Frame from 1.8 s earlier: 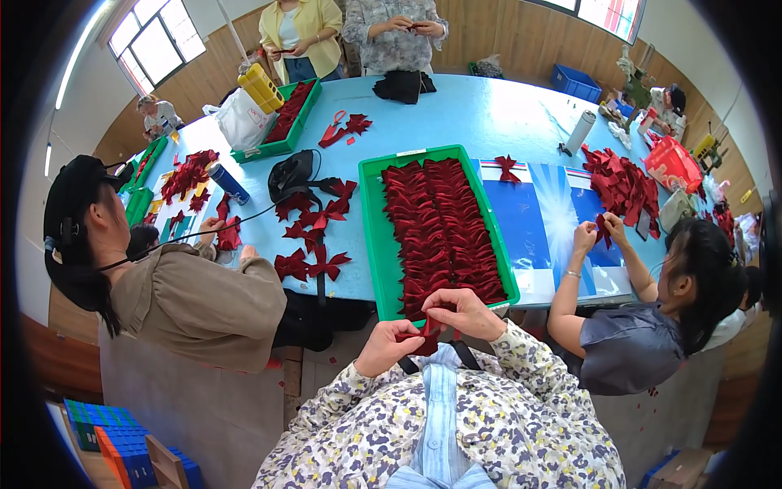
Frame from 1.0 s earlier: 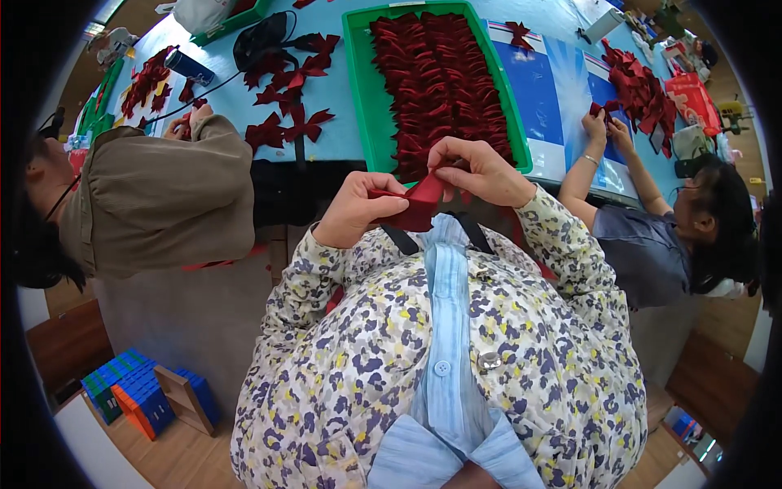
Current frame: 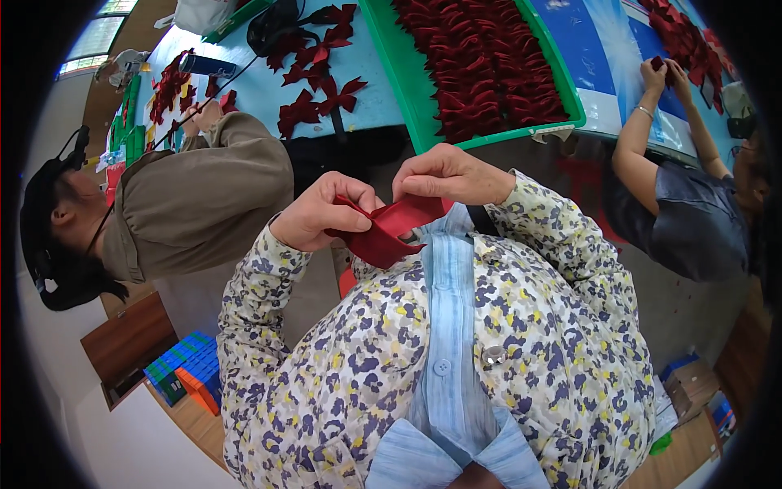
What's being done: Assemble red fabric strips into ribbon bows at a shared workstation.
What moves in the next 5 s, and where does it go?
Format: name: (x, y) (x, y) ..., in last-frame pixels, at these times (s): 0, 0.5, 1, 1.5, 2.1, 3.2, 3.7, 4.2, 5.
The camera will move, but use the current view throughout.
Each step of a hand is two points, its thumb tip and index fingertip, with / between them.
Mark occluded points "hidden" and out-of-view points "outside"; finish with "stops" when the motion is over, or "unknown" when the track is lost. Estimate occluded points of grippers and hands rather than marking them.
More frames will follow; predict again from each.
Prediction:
dark red ribbon strip: (391, 230) (381, 226) (380, 216) (352, 215) (352, 216) (331, 188) (380, 127) (434, 142) (403, 143)
left hand: (365, 227)/(363, 224) (366, 223)/(362, 222) (371, 220)/(370, 219) (349, 209)/(345, 210) (348, 218)/(343, 217) (321, 178)/(328, 174) (338, 110)/(344, 113) (386, 112)/(404, 110) (358, 110)/(385, 103)
right hand: (408, 187)/(400, 197) (395, 191)/(405, 189) (388, 183)/(394, 174) (357, 182)/(352, 170) (350, 190)/(350, 178) (356, 237)/(322, 216) (413, 238)/(424, 196) (433, 195)/(428, 158) (446, 188)/(398, 179)

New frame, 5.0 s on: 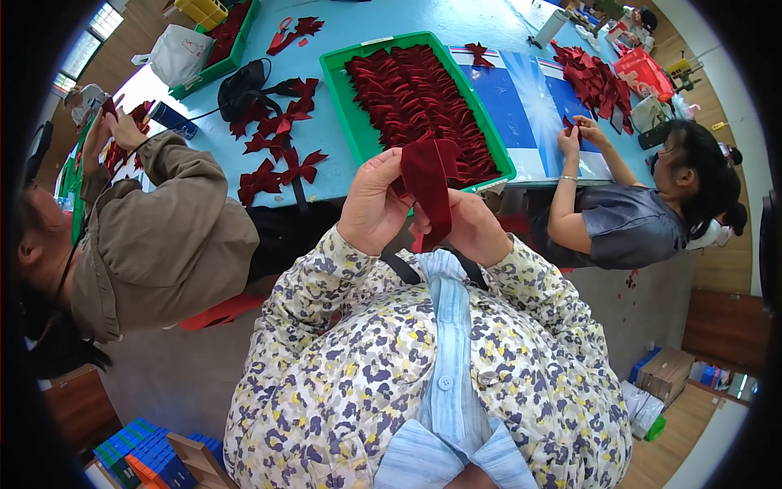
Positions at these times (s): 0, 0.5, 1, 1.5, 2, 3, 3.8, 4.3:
dark red ribbon strip: (429, 178) (417, 183) (437, 190) (430, 189) (433, 190) (444, 192) (441, 188) (448, 177)
right hand: (458, 206)/(423, 204) (434, 233)/(437, 230) (437, 243)/(453, 228) (441, 225)/(450, 212) (457, 224)/(457, 218) (470, 233)/(456, 220) (460, 232)/(444, 219) (464, 214)/(465, 200)

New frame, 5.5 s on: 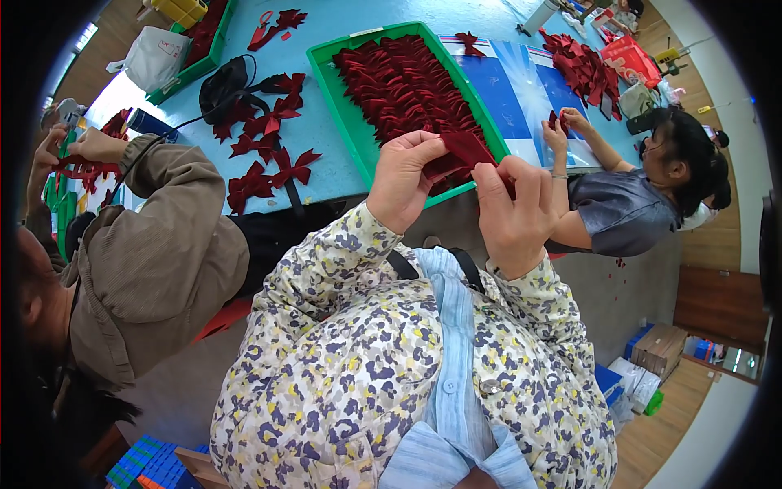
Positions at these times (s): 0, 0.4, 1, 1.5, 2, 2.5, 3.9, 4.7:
dark red ribbon strip: (462, 155) (459, 161) (469, 164) (465, 170) (456, 169) (435, 156) (420, 131) (411, 132)
left hand: (440, 139)/(445, 142) (448, 144)/(450, 144) (451, 141)/(456, 144) (454, 145)/(460, 147) (443, 143)/(451, 146) (421, 135)/(428, 131) (396, 123)/(404, 119) (388, 129)/(388, 126)
right hand: (487, 177)/(489, 164) (473, 190)/(464, 184) (468, 216)/(487, 198) (447, 222)/(442, 198) (448, 205)/(439, 190) (443, 190)/(446, 178) (421, 163)/(431, 154) (437, 161)/(440, 153)

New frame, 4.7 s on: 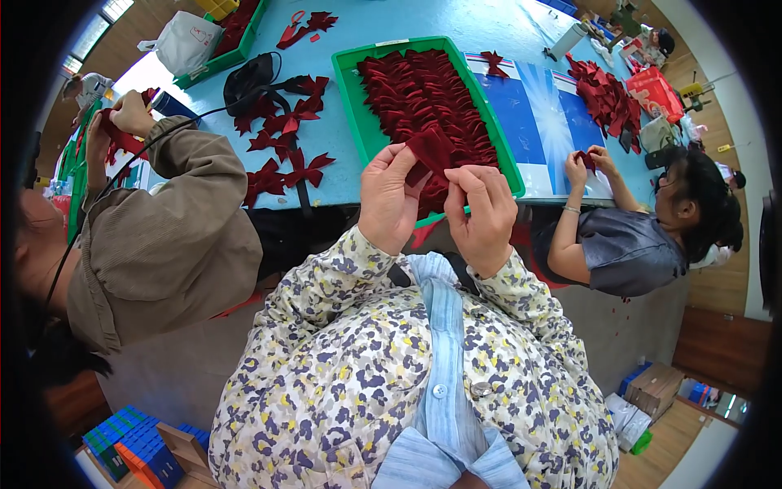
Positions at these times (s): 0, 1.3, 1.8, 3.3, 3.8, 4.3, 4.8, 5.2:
dark red ribbon strip: (431, 152) (436, 165) (433, 164) (443, 160) (449, 167) (448, 174) (458, 174) (471, 180)
left hand: (410, 146)/(410, 143) (417, 161)/(421, 161) (413, 147)/(422, 148) (427, 150)/(432, 150) (432, 156)/(437, 156) (438, 165)/(438, 166) (439, 163)/(443, 159) (452, 161)/(465, 154)
right hand: (453, 182)/(457, 175) (455, 185)/(443, 165) (432, 205)/(422, 188) (463, 178)/(454, 165) (472, 184)/(466, 165) (451, 206)/(440, 185) (446, 209)/(444, 190) (477, 232)/(480, 217)

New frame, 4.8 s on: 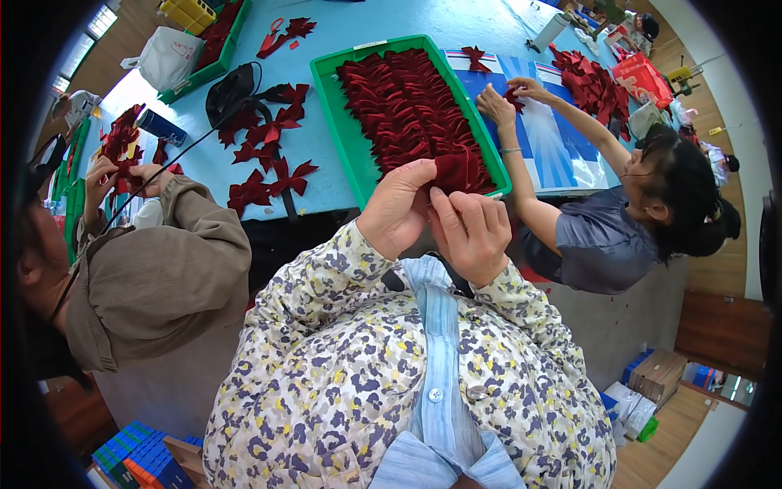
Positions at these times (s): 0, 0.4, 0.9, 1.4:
dark red ribbon strip: (453, 174) (466, 179) (483, 191) (475, 201)
left hand: (434, 162)/(438, 158) (447, 161)/(460, 153) (472, 168)/(486, 167) (466, 172)/(479, 172)
right hand: (441, 209)/(439, 190) (473, 232)/(476, 217) (466, 191)/(452, 192) (461, 234)/(458, 241)

